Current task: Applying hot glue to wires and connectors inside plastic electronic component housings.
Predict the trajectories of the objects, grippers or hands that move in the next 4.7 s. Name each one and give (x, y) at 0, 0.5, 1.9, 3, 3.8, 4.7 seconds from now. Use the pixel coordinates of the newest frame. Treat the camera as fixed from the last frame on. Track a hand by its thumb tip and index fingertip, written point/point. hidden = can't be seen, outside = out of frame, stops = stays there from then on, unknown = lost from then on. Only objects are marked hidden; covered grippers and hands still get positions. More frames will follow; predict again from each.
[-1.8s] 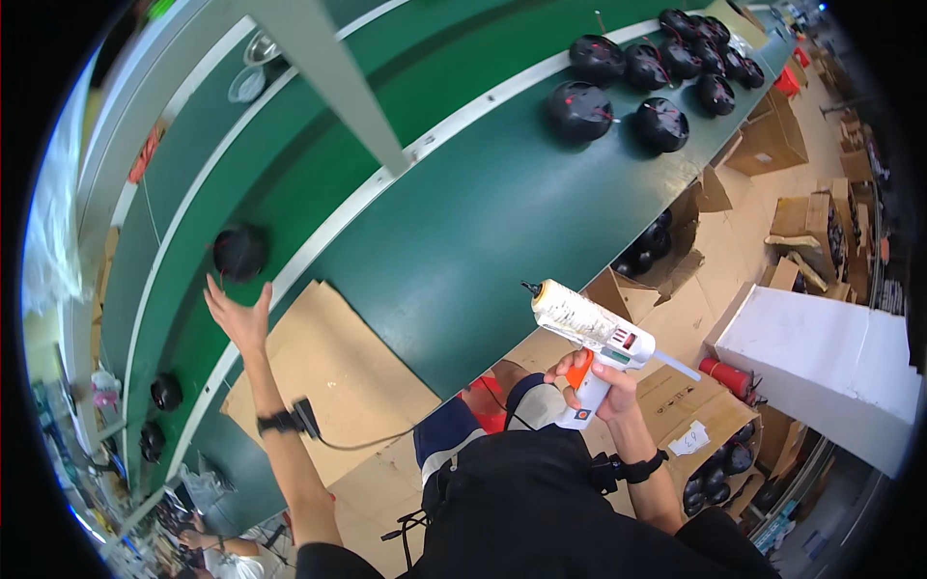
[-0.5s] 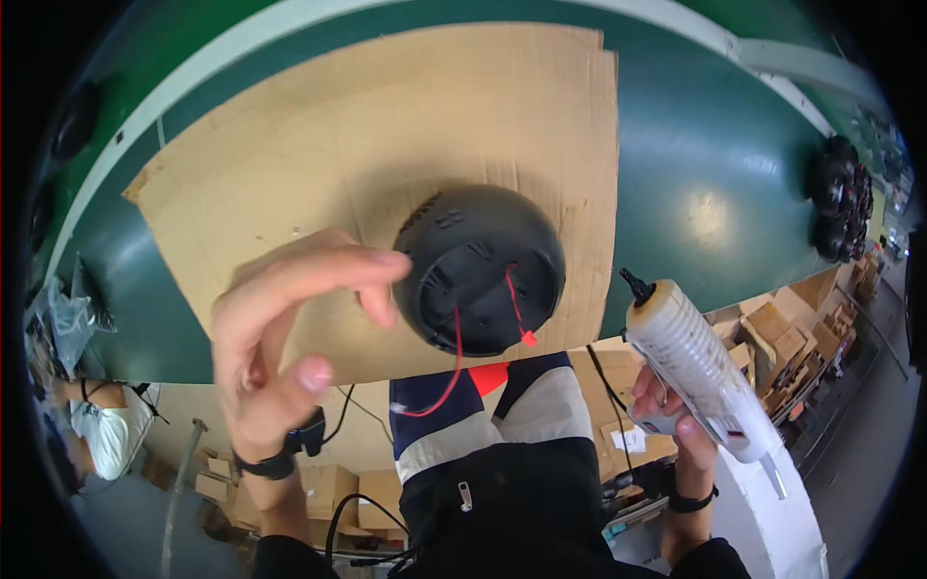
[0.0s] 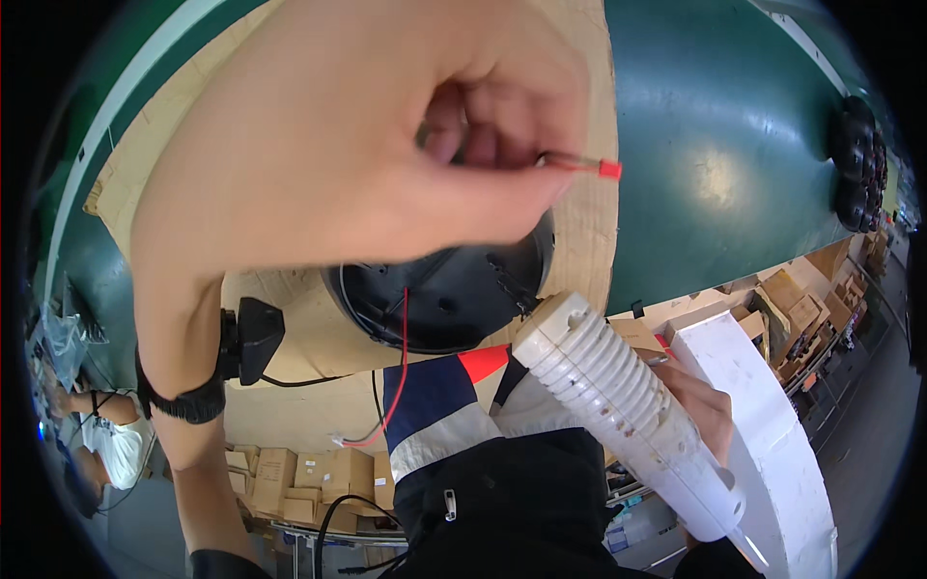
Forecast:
white hot glue gun: (626, 413) (628, 396) (638, 399) (654, 404) (702, 369) (651, 395)
left hand: (495, 178)/(503, 174) (600, 153)/(566, 175) (372, 300)/(396, 287) (357, 245)/(361, 171) (395, 368)/(388, 364) (426, 398)/(416, 370)
right hand: (608, 441)/(625, 403) (604, 433)/(620, 397) (598, 439)/(614, 407) (614, 452)/(633, 418) (633, 419)/(647, 377) (613, 491)/(650, 393)

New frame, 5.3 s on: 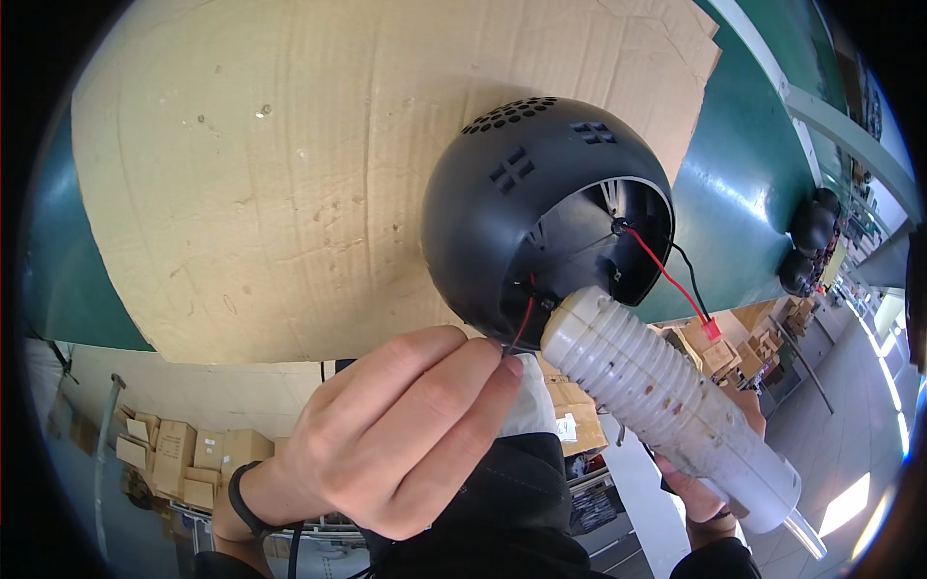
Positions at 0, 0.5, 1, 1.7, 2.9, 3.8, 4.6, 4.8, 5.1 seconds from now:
white hot glue gun: (669, 405) (675, 398) (664, 407) (682, 436) (742, 440) (649, 382) (686, 387) (715, 387) (715, 369)
round black plastic housing with wires: (547, 224) (547, 224) (547, 224) (547, 224) (553, 225) (750, 195) (811, 201) stops
round black plastic housing with wires: hidden hidden hidden hidden hidden hidden hidden (683, 53) (596, 248)
left hand: (464, 392)/(494, 359) (466, 399)/(486, 359) (425, 303)/(501, 257) (511, 168)/(542, 133) (493, 185)/(522, 125) (714, 133)/(696, 81) unknown
right hand: (623, 499)/(665, 409) (626, 500)/(675, 411) (616, 501)/(672, 412) (639, 514)/(700, 431) (700, 487)/(738, 432) (639, 385)/(636, 378) (659, 410)/(663, 401) (686, 425)/(687, 407) (685, 419)/(679, 387)

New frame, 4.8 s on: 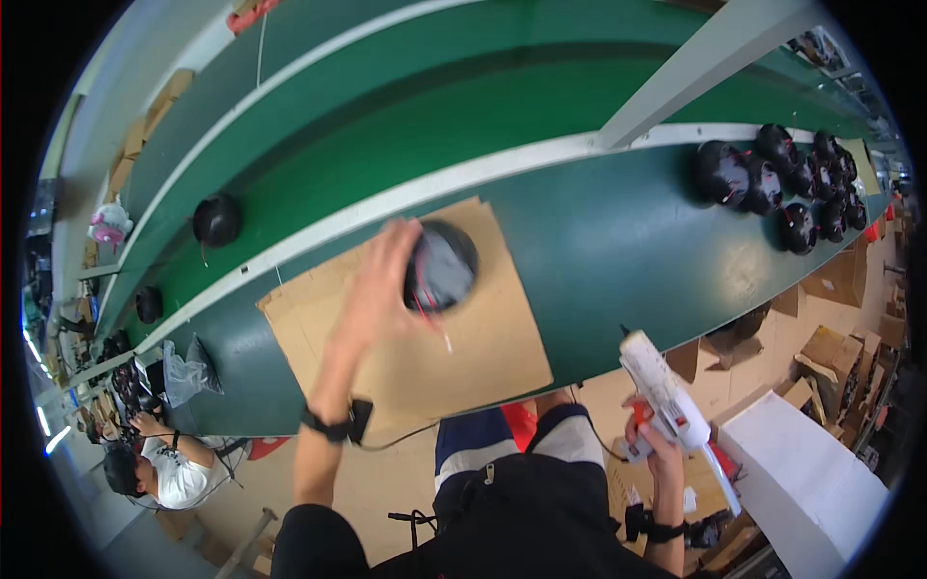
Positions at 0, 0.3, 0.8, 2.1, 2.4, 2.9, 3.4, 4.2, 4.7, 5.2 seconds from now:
white hot glue gun: (663, 391) (592, 374) (591, 390) (538, 406) (539, 404) (544, 409) (570, 428) (584, 405) (566, 421) (576, 429)
round black plastic housing with wires: (436, 268) (465, 340) stops
left hand: (428, 319)/(409, 227) (442, 386)/(437, 315) (451, 311)/(453, 307) (466, 292)/(470, 295) (439, 331)/(443, 323) (433, 354)/(442, 343) (449, 299)/(450, 290) (466, 413)/(469, 393) (459, 419)/(456, 402) (434, 382)/(427, 362)
right hand: (638, 428)/(643, 415) (571, 410)/(570, 393) (568, 426)/(576, 407) (523, 428)/(541, 414) (521, 426)/(541, 411) (526, 430)/(539, 414) (550, 456)/(555, 427) (556, 440)/(580, 414) (543, 446)/(574, 429) (556, 451)/(585, 430)

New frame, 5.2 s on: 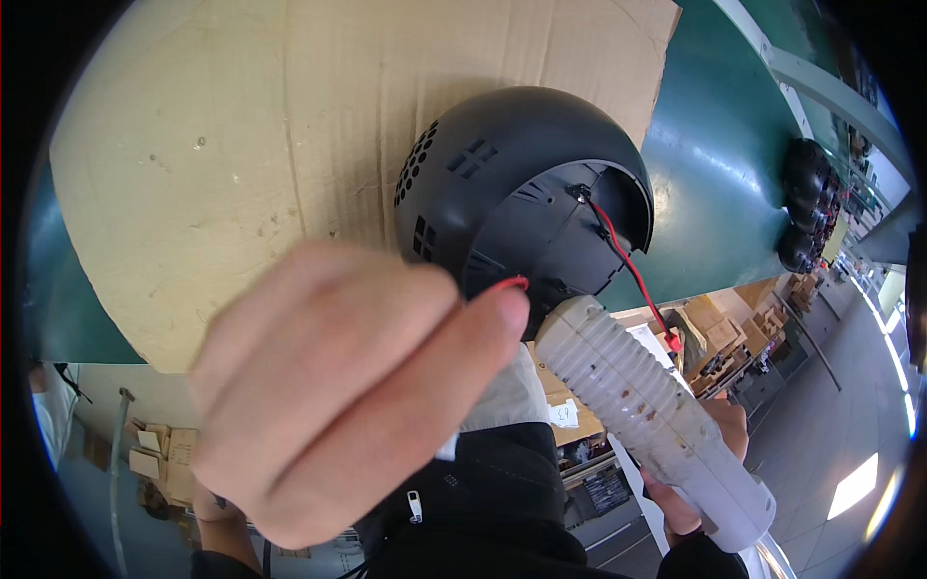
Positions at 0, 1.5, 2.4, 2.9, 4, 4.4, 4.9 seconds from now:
white hot glue gun: (652, 420) (643, 427) (685, 342) (612, 388) (690, 374) (708, 400) (598, 333)
round black plastic housing with wires: (523, 213) (523, 213) (557, 236) (729, 231) (777, 250) stops
left hand: (449, 339)/(504, 309) (446, 197)/(482, 153) (462, 220)/(484, 85) (726, 214)/(718, 158) unknown
right hand: (629, 457)/(654, 418) (614, 477)/(636, 430) (675, 339)/(667, 325) (613, 376)/(604, 368) (681, 401)/(675, 385) (708, 439)/(670, 426) (586, 378)/(575, 343)

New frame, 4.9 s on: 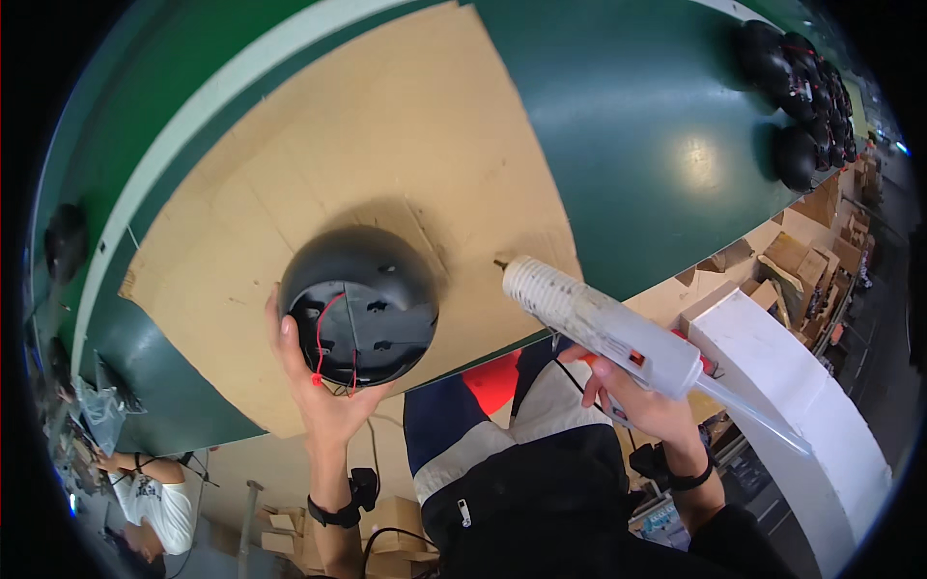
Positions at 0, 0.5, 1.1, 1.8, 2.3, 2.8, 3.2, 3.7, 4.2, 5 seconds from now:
white hot glue gun: (601, 327) (639, 329) (650, 284) (702, 297) (631, 346) (603, 363) (568, 410) (582, 392) (584, 390) (591, 390)
round black plastic housing with wires: (359, 307) (381, 296) (386, 286) (384, 289) (401, 285) stops
left hand: (398, 366)/(281, 309) (409, 351)/(303, 299) (421, 344)/(313, 287) (424, 350)/(309, 285) (350, 320)/(348, 287) (364, 197)/(368, 206) (345, 197)/(365, 218) (361, 195)/(386, 204) (346, 197)/(371, 206) (336, 347)/(321, 324)
right hand: (597, 371)/(586, 342) (631, 362)/(630, 347) (644, 321)/(642, 312) (677, 338)/(678, 307) (657, 438)/(610, 398) (585, 453)/(581, 416) (544, 438)/(562, 413) (559, 426)/(574, 403) (556, 423)/(581, 402) (565, 425)/(584, 403)

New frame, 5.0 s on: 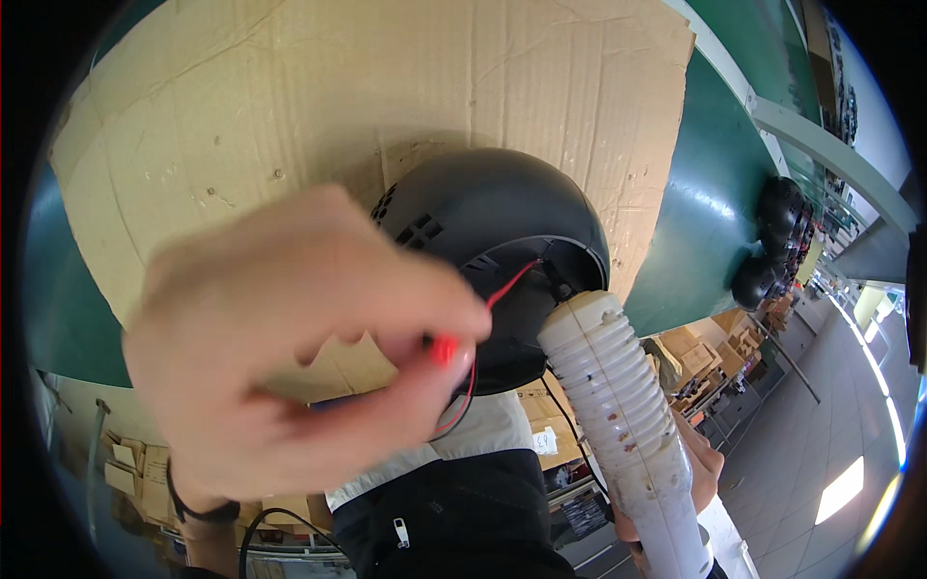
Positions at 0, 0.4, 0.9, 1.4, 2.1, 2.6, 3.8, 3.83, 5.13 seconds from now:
white hot glue gun: (626, 431) (630, 435) (638, 427) (641, 437) (650, 427) (646, 442) (639, 453) (639, 453) (647, 461)
left hand: (417, 339)/(452, 304) (428, 433)/(487, 401) (438, 444)/(504, 410) (471, 207)/(523, 160) (490, 175)/(508, 135) (448, 425)/(449, 387) (460, 470)/(480, 442) (461, 470)/(481, 442) (432, 266)/(463, 233)
right hand: (588, 460)/(619, 442) (592, 466)/(626, 445) (598, 454)/(631, 434) (608, 461)/(631, 442) (604, 448)/(628, 418) (597, 491)/(664, 430) (590, 490)/(637, 454) (590, 490)/(638, 454) (608, 498)/(663, 445)

